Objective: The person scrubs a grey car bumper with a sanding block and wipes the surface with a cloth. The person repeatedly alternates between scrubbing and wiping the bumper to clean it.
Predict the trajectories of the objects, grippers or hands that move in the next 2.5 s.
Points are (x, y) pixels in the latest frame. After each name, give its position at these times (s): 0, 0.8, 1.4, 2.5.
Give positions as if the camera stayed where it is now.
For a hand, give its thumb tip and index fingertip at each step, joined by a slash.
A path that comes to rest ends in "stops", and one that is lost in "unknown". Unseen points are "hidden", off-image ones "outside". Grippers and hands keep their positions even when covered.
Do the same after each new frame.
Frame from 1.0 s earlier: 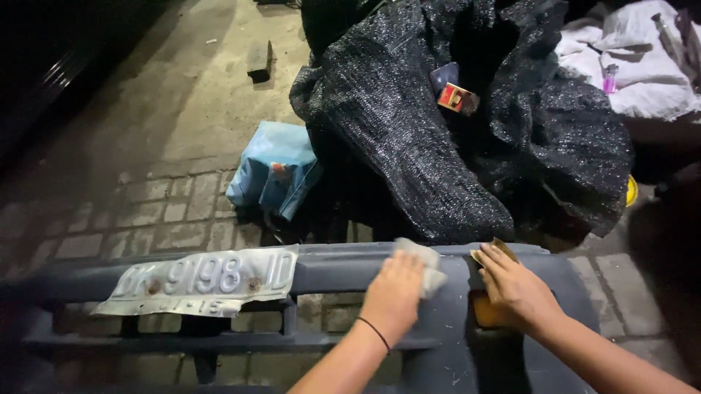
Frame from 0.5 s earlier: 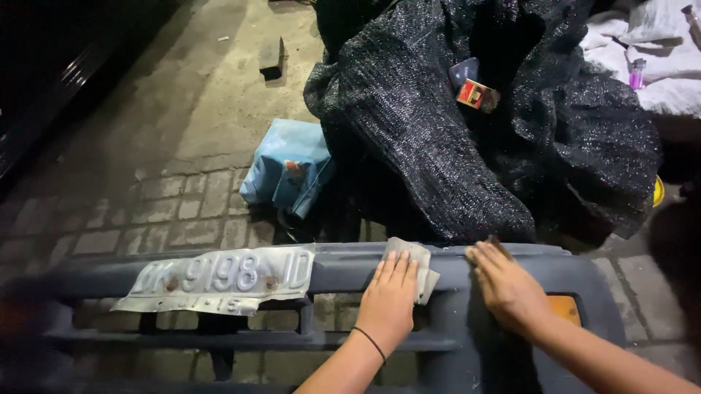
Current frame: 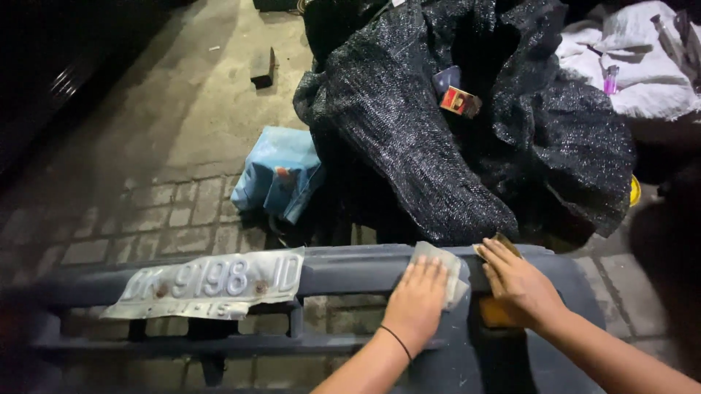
light grey cloth: (442, 270) (381, 262) (396, 258) (394, 260)
brown sanding block: (498, 246) (483, 253) (504, 244) (454, 320)
left hand: (437, 293)/(444, 267) (385, 294)/(383, 256) (394, 273)/(407, 262) (391, 288)/(397, 251)
right hand: (484, 269)/(477, 246) (468, 277)/(460, 254) (492, 260)/(482, 242) (480, 349)/(447, 321)

